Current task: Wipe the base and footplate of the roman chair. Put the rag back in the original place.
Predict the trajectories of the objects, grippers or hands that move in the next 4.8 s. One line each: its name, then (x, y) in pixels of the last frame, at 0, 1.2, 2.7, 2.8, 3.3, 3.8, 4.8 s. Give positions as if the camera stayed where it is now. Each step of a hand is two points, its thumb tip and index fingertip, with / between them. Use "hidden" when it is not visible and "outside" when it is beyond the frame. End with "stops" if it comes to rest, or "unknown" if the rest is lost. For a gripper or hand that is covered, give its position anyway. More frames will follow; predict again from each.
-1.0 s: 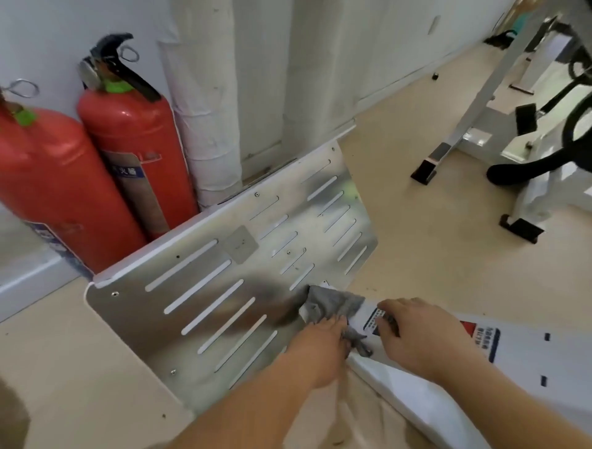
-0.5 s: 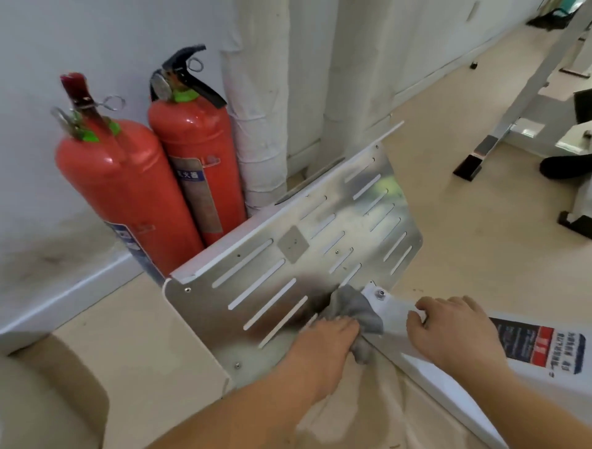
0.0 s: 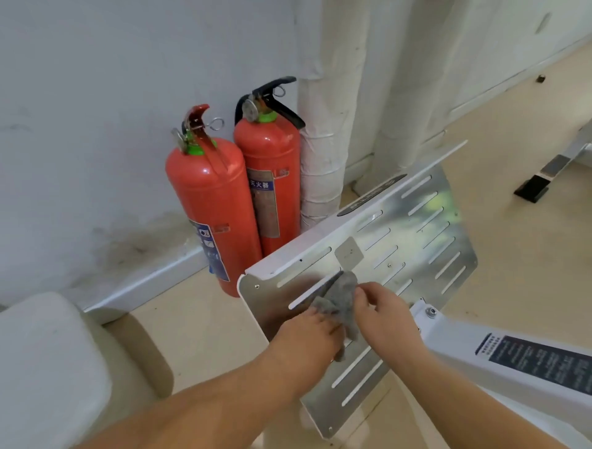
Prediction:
gray cleaning rag: (339, 302) (317, 220) (393, 174) (375, 186) (229, 275) (44, 324) outside
left hand: (328, 339)/(345, 316) (331, 232)/(328, 202) (411, 184)/(403, 164) (391, 197)/(382, 177) (234, 294)/(247, 284) (10, 280)/(56, 301) outside
right hand: (360, 289)/(351, 293) (387, 184)/(391, 171) (411, 138)/(403, 152) (382, 149)/(383, 165) (249, 214)/(249, 219) (59, 285)/(34, 271) outside

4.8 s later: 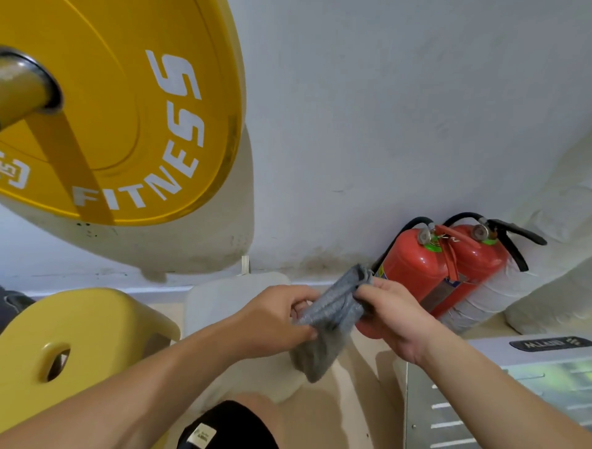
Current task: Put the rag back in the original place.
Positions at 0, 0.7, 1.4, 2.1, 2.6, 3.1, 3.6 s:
gray cleaning rag: (331, 320) (234, 337) (241, 338) (247, 326) (258, 317) stops
left hand: (313, 326)/(327, 314) (235, 312)/(224, 309) (194, 337)/(177, 352) (210, 311)/(214, 301) (268, 327)/(257, 314) (274, 336)/(280, 334) (254, 319)/(268, 306)
right hand: (352, 298)/(345, 298) (266, 313)/(260, 316) (281, 329)/(299, 333) (279, 315)/(279, 302) (287, 325)/(285, 334) (296, 327)/(282, 314) (289, 297)/(287, 287)

